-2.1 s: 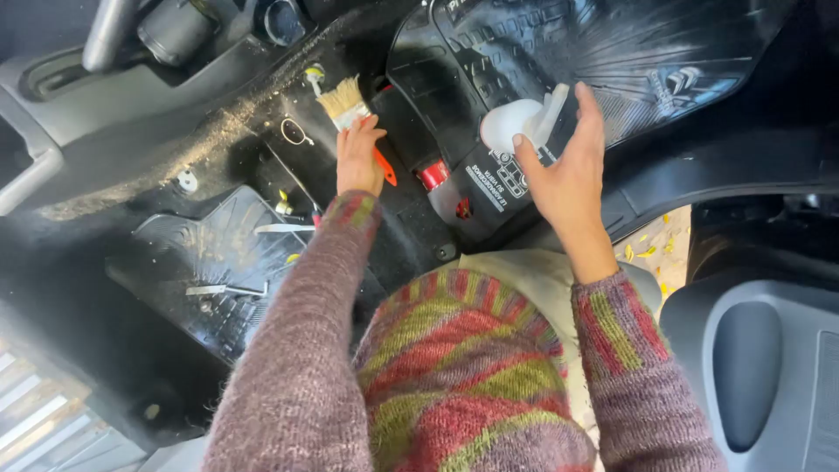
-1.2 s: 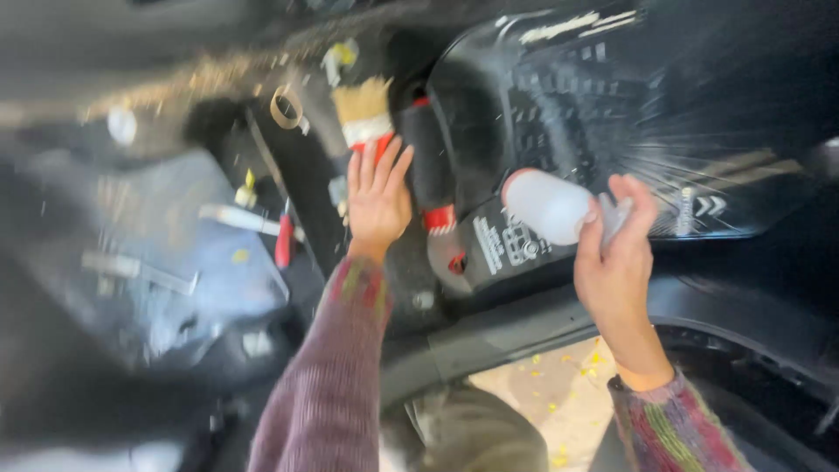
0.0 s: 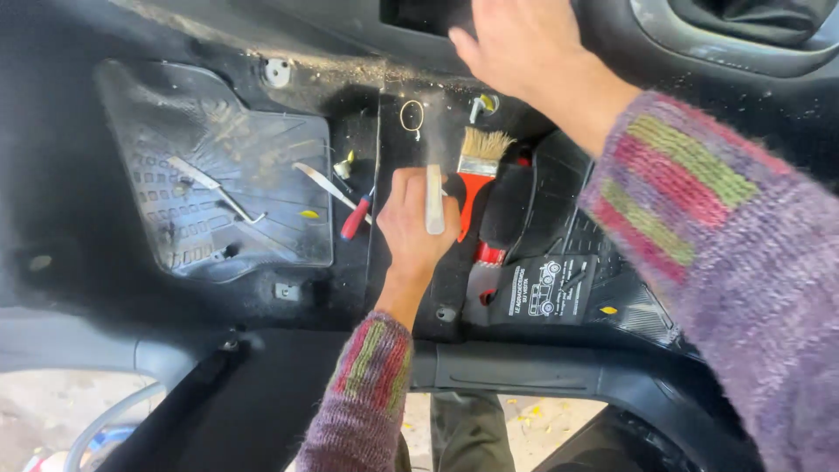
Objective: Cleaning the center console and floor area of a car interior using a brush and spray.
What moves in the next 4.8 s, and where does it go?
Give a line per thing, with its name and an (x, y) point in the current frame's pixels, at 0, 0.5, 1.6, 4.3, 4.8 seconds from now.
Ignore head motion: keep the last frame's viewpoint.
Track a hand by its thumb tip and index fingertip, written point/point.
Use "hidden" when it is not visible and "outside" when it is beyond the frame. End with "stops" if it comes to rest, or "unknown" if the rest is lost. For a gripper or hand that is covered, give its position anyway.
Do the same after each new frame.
white spray bottle: (435, 203) (402, 211) (400, 186) stops
black cylindrical ashtray cup: hidden hidden (498, 291) (389, 286) (398, 289)
left hand: (442, 202)/(440, 182) (407, 207)/(400, 193) (382, 252)/(349, 213) (370, 263)/(378, 262) (382, 266)/(386, 263)

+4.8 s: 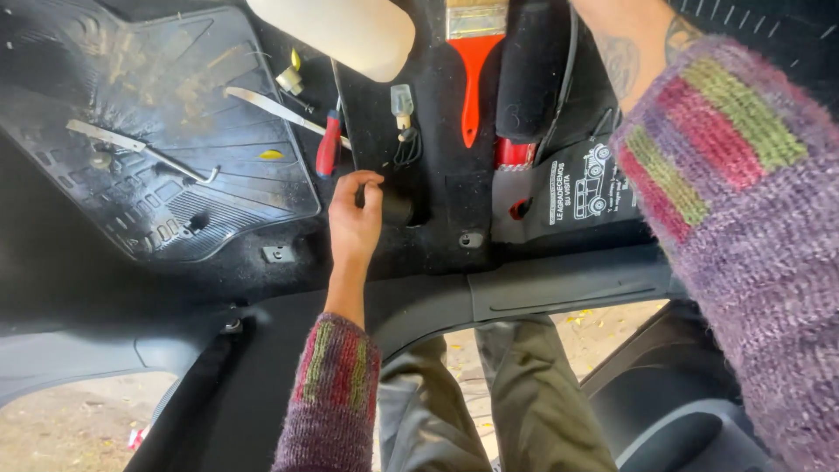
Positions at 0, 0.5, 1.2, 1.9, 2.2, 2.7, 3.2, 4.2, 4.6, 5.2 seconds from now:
black cylindrical ashtray cup: (396, 208) (387, 204) (374, 197) (374, 197) (374, 197) (374, 197) (364, 192) (357, 192) (342, 213) (337, 256)
round black ashtray lid: hidden hidden (333, 198) (333, 198) (333, 198) (333, 198) (347, 181) (392, 189) (397, 244) (390, 332)
small black-and-white round pad: hidden hidden (422, 287) (426, 311) (426, 294) (427, 271) (306, 178) (286, 176) (305, 220) (274, 231)
left hand: (370, 184)/(374, 179) (390, 166)/(384, 144) (436, 264)/(419, 273) (417, 279)/(383, 295) (441, 299)/(391, 242) (421, 298)/(383, 277) (305, 184)/(300, 175) (282, 181)/(270, 168) (295, 226)/(284, 244) (274, 244)/(258, 252)

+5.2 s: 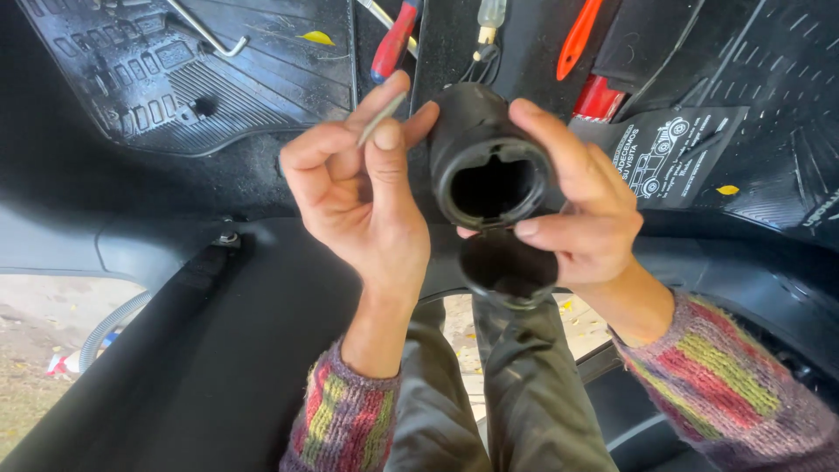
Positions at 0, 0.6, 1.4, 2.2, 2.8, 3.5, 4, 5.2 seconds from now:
black cylindrical ashtray cup: (482, 155) (481, 124) (462, 132) (455, 123) (463, 119) (543, 120) (553, 201) (582, 196)
round black ashtray lid: (509, 266) (529, 221) (480, 189) (464, 155) (459, 150) (533, 109) (523, 124) (483, 166)
small black-and-white round pad: (381, 118) (447, 171) (310, 71) hidden hidden hidden hidden hidden
left hand: (387, 131)/(359, 139) (441, 180)/(422, 207) (315, 127)/(293, 111) (397, 108)/(395, 89) (355, 73)/(349, 48) (555, 152)/(556, 56) (577, 151)/(553, 98) (439, 121)/(498, 120)
right hand: (469, 235)/(533, 221) (478, 183)/(561, 179) (462, 180)/(512, 168) (459, 157)/(482, 143) (449, 148)/(474, 70) (485, 172)/(521, 52) (531, 220)/(488, 160) (544, 254)/(538, 168)

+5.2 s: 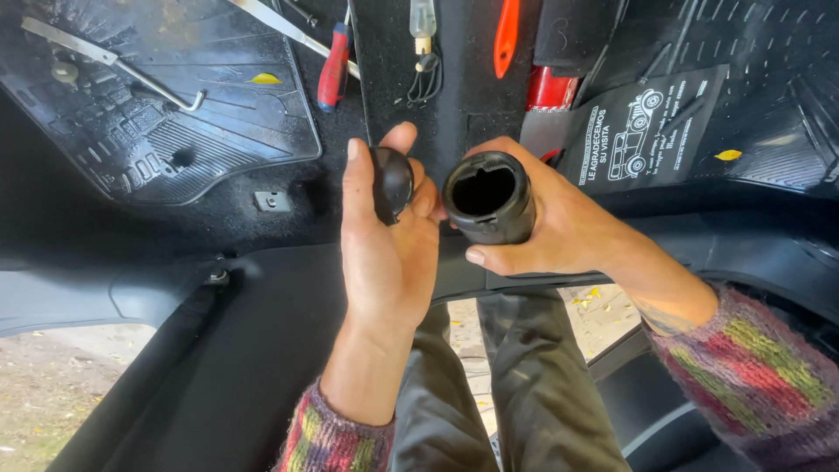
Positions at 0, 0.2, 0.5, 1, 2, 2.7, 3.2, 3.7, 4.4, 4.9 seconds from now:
white spray bottle: hidden hidden hidden hidden hidden (508, 169) (509, 196) (545, 207) (552, 245) (537, 233)
black cylindrical ashtray cup: (490, 199) (492, 194) (495, 200) (504, 228) (514, 143) (580, 80) (577, 93) (585, 100) (595, 94) (601, 105)
round black ashtray lid: (389, 184) (404, 178) (399, 215) (355, 211) (357, 158) stops
left hand: (344, 146)/(407, 134) (357, 160)/(406, 135) (342, 192)/(401, 160) (266, 158)/(335, 190) outside (517, 164)/(527, 141) (524, 203)/(523, 184) (552, 214)/(536, 198) (560, 248)/(543, 231) (545, 240)/(532, 224)
right hand: (476, 259)/(463, 172) (476, 256)/(468, 164) (475, 262)/(481, 156) (442, 259)/(502, 177) (468, 179)/(523, 97) (551, 101)/(594, 31) (564, 117)/(588, 49) (557, 120)/(603, 60) (584, 104)/(620, 51) (618, 123)/(582, 70)

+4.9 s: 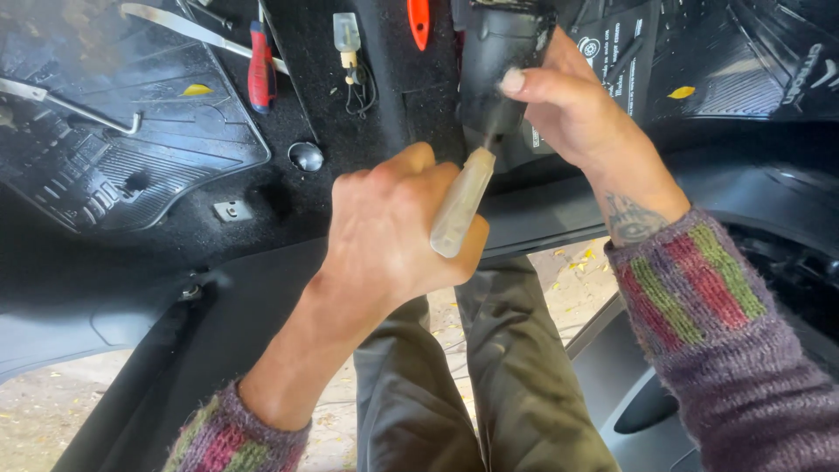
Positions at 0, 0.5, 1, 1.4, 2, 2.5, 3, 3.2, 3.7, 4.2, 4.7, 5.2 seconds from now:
white spray bottle: (459, 206) (440, 231) (447, 275) (396, 249) (435, 272) (422, 242) (324, 212) (206, 144) (141, 108) stops
black cylindrical ashtray cup: (502, 68) (529, 67) (525, 60) (525, 62) (539, 70) (550, 81) (520, 94) (491, 91) (469, 121) (449, 137) (443, 145) (457, 170)
round black ashtray lid: (305, 157) (305, 157) (305, 157) (305, 157) (305, 157) (305, 157) (305, 157) (305, 157) (305, 157) (305, 169) (415, 143) (423, 150)
left hand: (465, 211)/(449, 197) (444, 230)/(427, 221) (447, 271)/(465, 235) (454, 263)/(465, 237) (440, 264)/(437, 254) (430, 239)/(427, 220) (391, 236)/(395, 219) (213, 150)/(212, 133) (212, 149)/(147, 162) (312, 176)/(298, 159) (401, 180)/(403, 133) (421, 190)/(407, 150)
right hand: (515, 84)/(482, 36) (582, 16)/(513, 4) outside/(500, 45) outside/(499, 30) outside/(512, 29) (624, 26)/(510, 48) (548, 141)/(472, 57) (475, 159)/(463, 51) (445, 163)/(455, 76) (431, 173)/(439, 102) (409, 194)/(413, 94) (441, 223)/(424, 116)

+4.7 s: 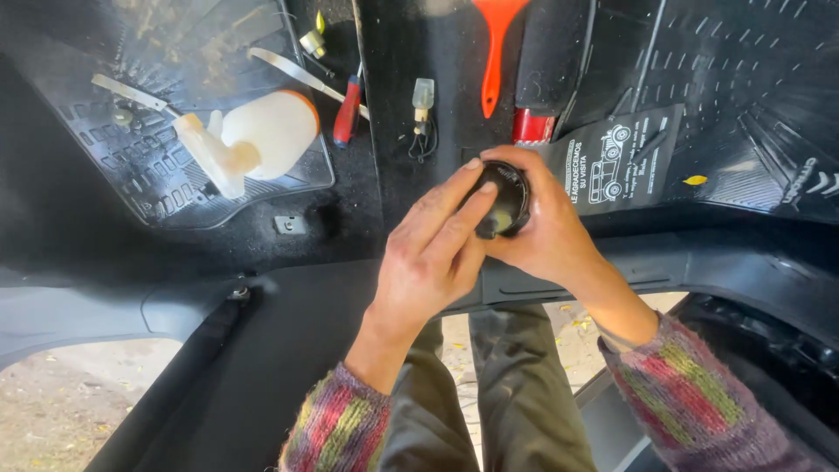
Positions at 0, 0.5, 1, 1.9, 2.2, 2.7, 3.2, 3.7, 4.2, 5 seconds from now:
black cylindrical ashtray cup: (505, 199) (516, 221) (524, 208) (562, 204) (562, 208) (559, 209) (563, 212) (565, 238) (582, 234) (577, 245)
round black ashtray lid: (496, 197) (495, 202) (492, 200) (513, 203) (511, 199) (494, 204) (492, 209) (498, 209) (518, 210) (537, 218)
left hand: (472, 223)/(487, 187) (485, 233)/(480, 199) (502, 227)/(489, 171) (512, 255)/(526, 178) (512, 250)/(520, 181) (512, 244)/(507, 189) (509, 239)/(522, 176) (516, 250)/(531, 150) (537, 250)/(549, 160) (532, 259)/(570, 177)
right hand: (468, 235)/(488, 157) (496, 262)/(494, 174) (506, 229)/(524, 167) (555, 254)/(525, 186) (555, 261)/(530, 178) (548, 259)/(533, 175) (556, 262)/(535, 184) (570, 272)/(538, 205) (567, 282)/(538, 208) (545, 298)/(538, 207)

